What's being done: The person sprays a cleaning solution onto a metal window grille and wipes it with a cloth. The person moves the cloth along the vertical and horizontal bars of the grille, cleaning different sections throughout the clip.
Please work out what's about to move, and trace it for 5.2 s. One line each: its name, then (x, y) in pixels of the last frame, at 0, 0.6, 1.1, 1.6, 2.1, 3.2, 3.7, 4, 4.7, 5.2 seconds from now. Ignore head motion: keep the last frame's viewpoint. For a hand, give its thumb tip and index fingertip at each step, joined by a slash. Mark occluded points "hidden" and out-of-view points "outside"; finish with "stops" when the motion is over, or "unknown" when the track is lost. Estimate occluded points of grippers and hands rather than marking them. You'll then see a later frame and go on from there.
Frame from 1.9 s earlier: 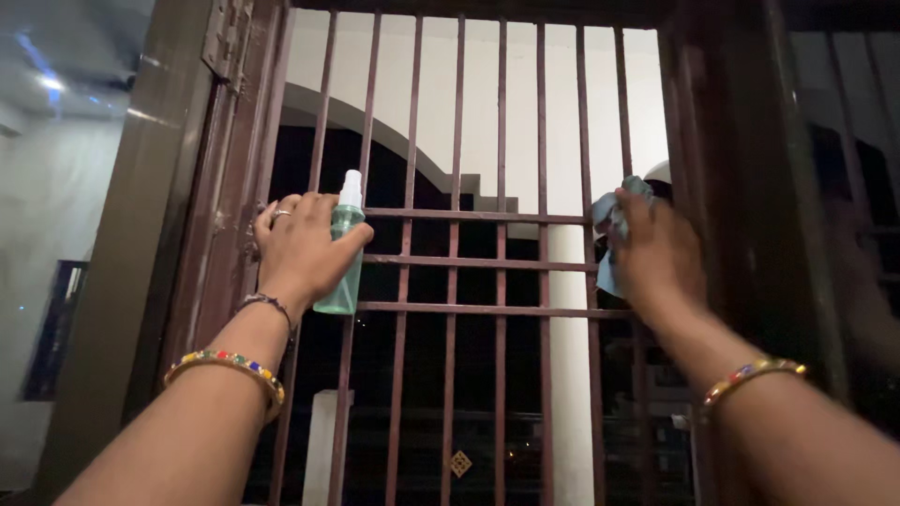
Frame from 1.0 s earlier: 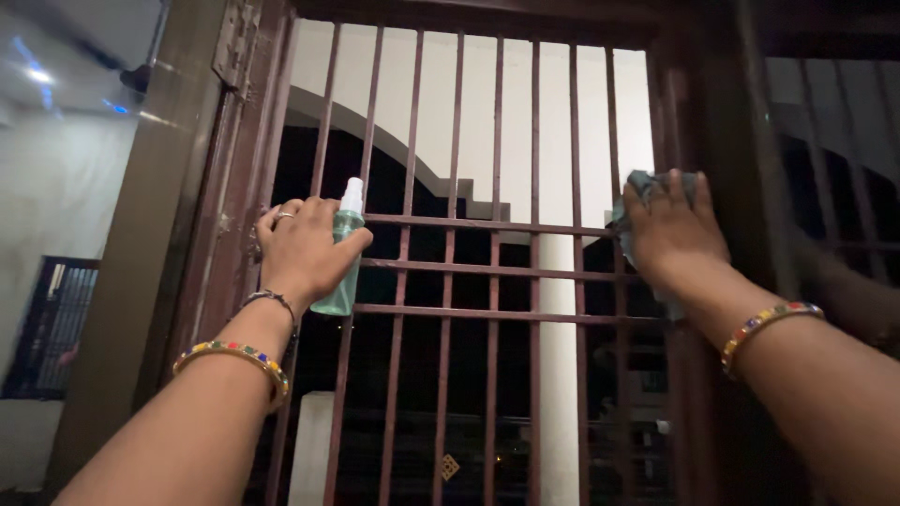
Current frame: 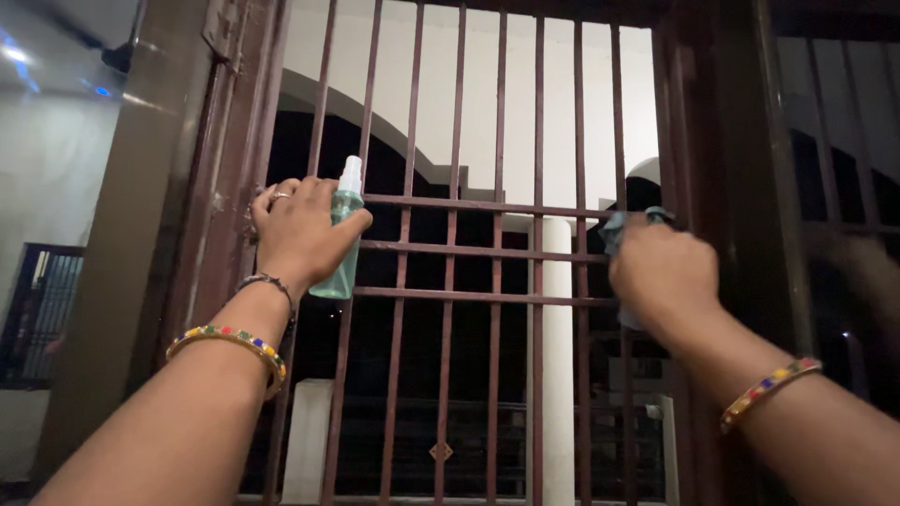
green spray bottle with white nozzle: (340, 233) (344, 233) (345, 233) (345, 233) (348, 232) (344, 233) (344, 236) (348, 234) (342, 275) (328, 298)
light blue cloth: (633, 239) (621, 238) (623, 253) (634, 233) (600, 240) (620, 278) (619, 280) (561, 275) (577, 263) (447, 243)
left hand: (364, 217)/(335, 185) (364, 219)/(336, 187) (367, 218)/(338, 185) (367, 218)/(339, 186) (368, 214)/(337, 190) (365, 215)/(338, 190) (365, 217)/(338, 191) (368, 217)/(346, 185) (365, 273)/(336, 238) (352, 286)/(328, 262)
right hand: (630, 252)/(644, 232) (597, 180)/(635, 162) (610, 196)/(620, 190) (611, 236)/(630, 222) (574, 255)/(585, 233) (611, 322)/(606, 286) (596, 312)/(613, 281) (500, 289)/(513, 268) (550, 296)/(567, 269) (400, 281)/(400, 246)

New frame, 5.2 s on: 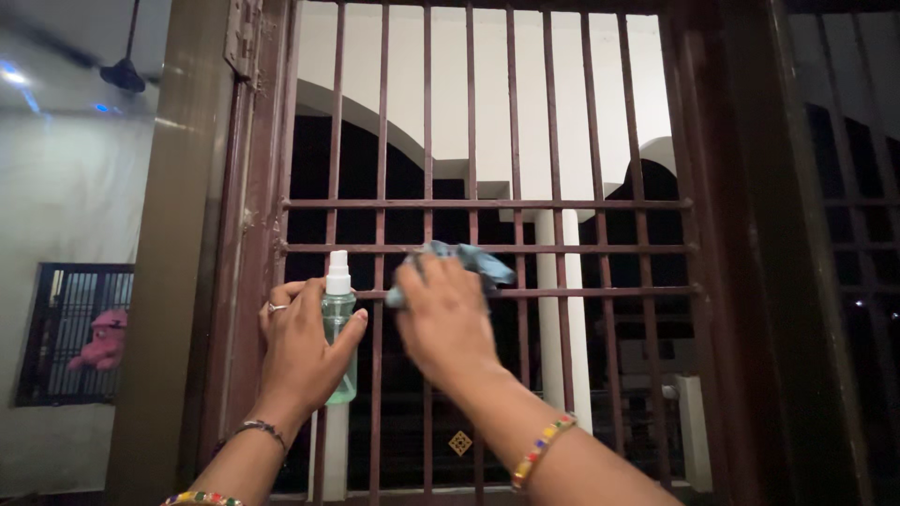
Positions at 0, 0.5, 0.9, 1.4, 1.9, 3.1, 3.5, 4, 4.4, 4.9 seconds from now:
green spray bottle with white nozzle: (337, 329) (333, 327) (334, 334) (335, 337) (403, 363) (484, 501) (493, 484) (509, 455) (498, 423) (483, 415)
light blue cloth: (453, 270) (468, 280) (543, 275) (543, 294) (588, 369) outside outside (663, 434) (804, 364) (790, 422)
red patterned curtain: hidden hidden hidden hidden hidden outside outside outside (738, 140) (782, 128)
left hand: (361, 316)/(336, 291) (357, 316)/(327, 300) (357, 320)/(330, 306) (359, 322)/(325, 292) (429, 351)/(386, 313) (623, 399)/(521, 390) (565, 422)/(504, 415) (592, 406)/(525, 379) (566, 395)/(522, 371) (555, 364)/(503, 353)
right hand: (408, 311)/(406, 276) (456, 328)/(445, 291) (556, 307)/(554, 275) (539, 345)/(530, 307) (601, 380)/(602, 348) outside/(611, 459) outside/(726, 452) (668, 460)/(634, 351) (829, 383)/(775, 325) (773, 417)/(742, 323)

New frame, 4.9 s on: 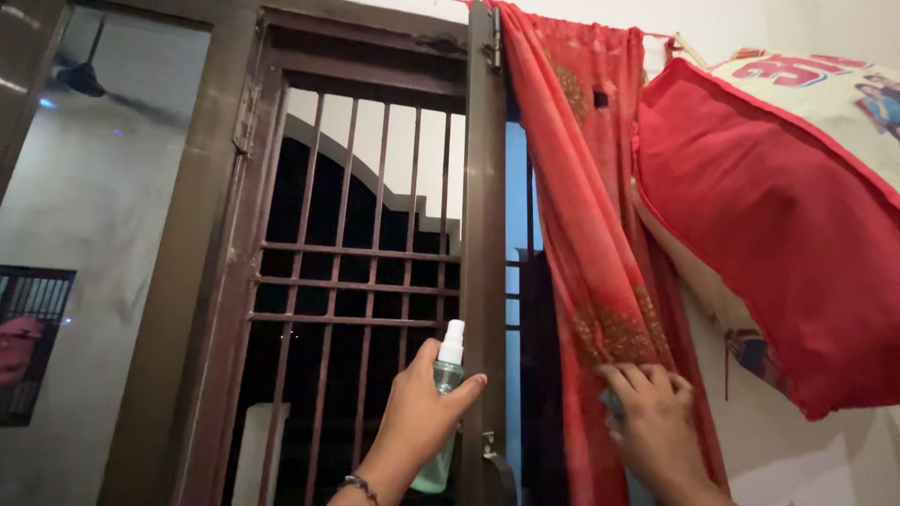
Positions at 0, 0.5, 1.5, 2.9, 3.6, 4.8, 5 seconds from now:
green spray bottle with white nozzle: (442, 408) (441, 420) (466, 441) outside outside (480, 381) (482, 374)
light blue cloth: (619, 419) (558, 402) (541, 346) hidden (817, 503) (757, 490) outside
red patterned curtain: (605, 260) (608, 263) (630, 275) outside stops
left hand: (484, 379)/(456, 372) (479, 390)/(454, 384) (498, 384)/(487, 391) outside outside (492, 379)/(482, 364) (494, 378)/(481, 360)
right hand: (612, 417)/(599, 359) (561, 404)/(550, 341) (526, 341)/(536, 281) outside (772, 479)/(727, 405) outside/(676, 436) outside

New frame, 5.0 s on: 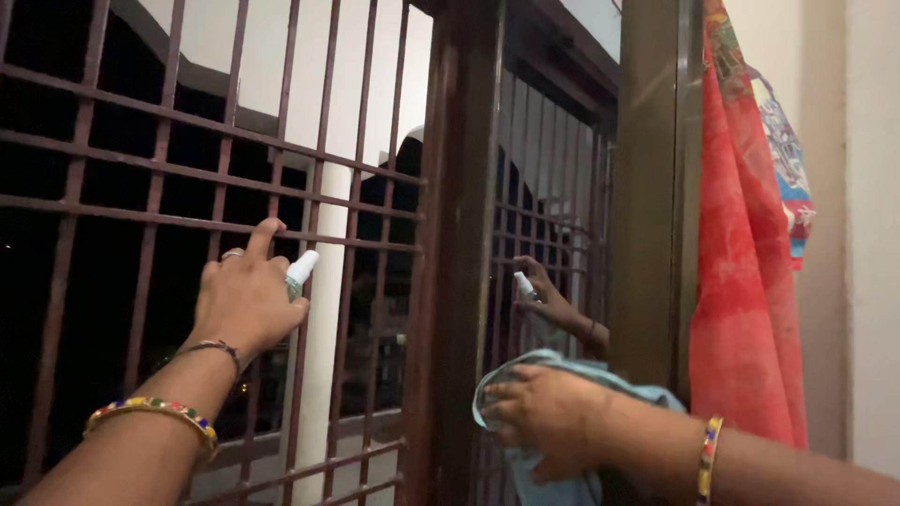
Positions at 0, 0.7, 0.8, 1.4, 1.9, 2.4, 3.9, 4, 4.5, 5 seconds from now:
green spray bottle with white nozzle: (284, 302) (297, 304) (300, 297) (295, 296) (303, 291) (308, 297) stops
light blue cloth: (562, 422) (541, 186) (538, 192) (511, 375) (583, 342) (547, 203) (589, 219) (579, 199) (549, 178) (515, 230)
left hand: (301, 307)/(282, 285) (317, 305)/(304, 276) (319, 303)/(306, 277) (315, 301)/(300, 276) (319, 297)/(301, 272) (323, 294)/(303, 273) (331, 299)/(310, 273) (329, 298)/(310, 276) stops
right hand: (539, 479)/(508, 438) (509, 175)/(518, 119) (510, 174)/(514, 121) (481, 380)/(479, 310) (550, 338)/(528, 283) (526, 184)/(527, 120) (588, 194)/(605, 137) (581, 173)/(592, 103) (522, 156)/(537, 82) (490, 201)/(503, 144)

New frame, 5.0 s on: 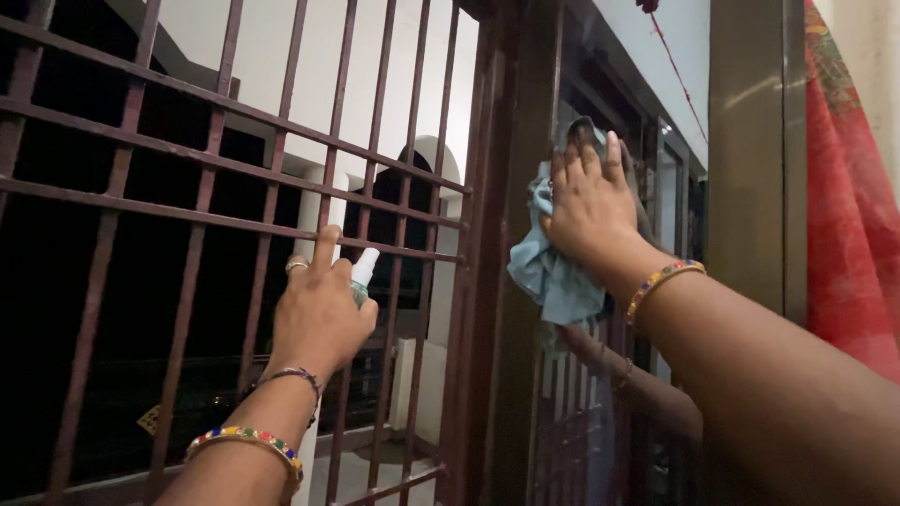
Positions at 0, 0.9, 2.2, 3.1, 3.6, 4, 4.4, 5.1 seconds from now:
light blue cloth: (567, 239) (556, 350) (662, 237) (715, 174) (693, 257) (700, 305) (645, 235) (575, 260)
right hand: (542, 206)/(560, 147) (536, 331)/(550, 258) (652, 215)/(669, 128) (715, 139)/(752, 58) (667, 228)/(710, 138) (672, 284)/(697, 180) (626, 203)/(657, 120) (565, 222)/(574, 147)

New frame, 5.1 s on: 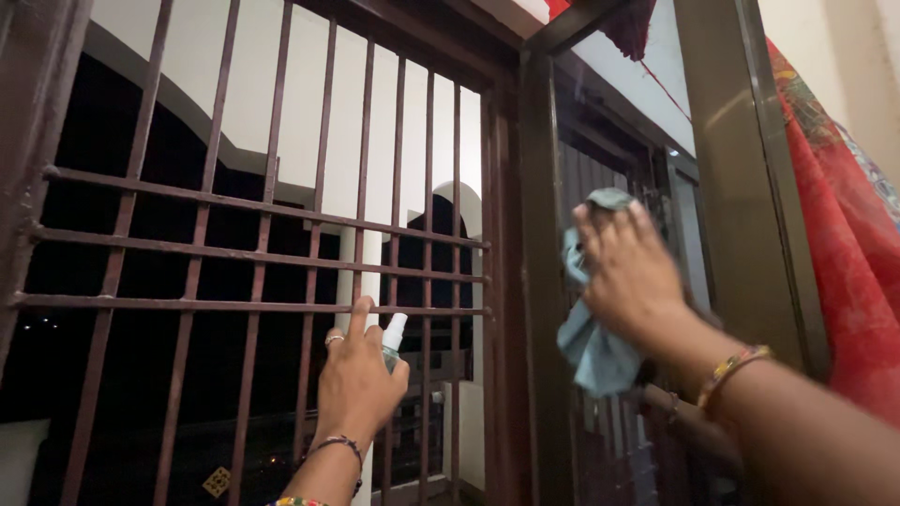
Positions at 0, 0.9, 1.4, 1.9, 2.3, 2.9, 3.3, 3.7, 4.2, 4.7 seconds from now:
green spray bottle with white nozzle: (384, 360) (384, 340) (381, 347) (368, 352) (367, 351) (372, 350) (372, 354) (369, 354) (351, 342) (275, 363)
light blue cloth: (602, 302) (510, 332) (499, 341) (497, 300) (494, 269) (496, 303) (502, 281) (501, 272) (499, 320) (464, 360)
left hand: (399, 366)/(378, 337) (389, 348)/(379, 324) (397, 354)/(382, 312) (390, 346)/(377, 312) (387, 350)/(372, 324) (392, 345)/(375, 327) (391, 349)/(377, 331) (387, 351)/(373, 332) (373, 336)/(356, 309) (305, 359)/(283, 333)
right hand: (587, 268)/(584, 200) (510, 282)/(499, 245) (490, 298)/(521, 266) (496, 241)/(524, 215) (500, 218)/(524, 191) (500, 271)/(528, 246) (501, 225)/(527, 201) (500, 231)/(523, 198) (500, 293)/(519, 266) (439, 324)/(444, 298)

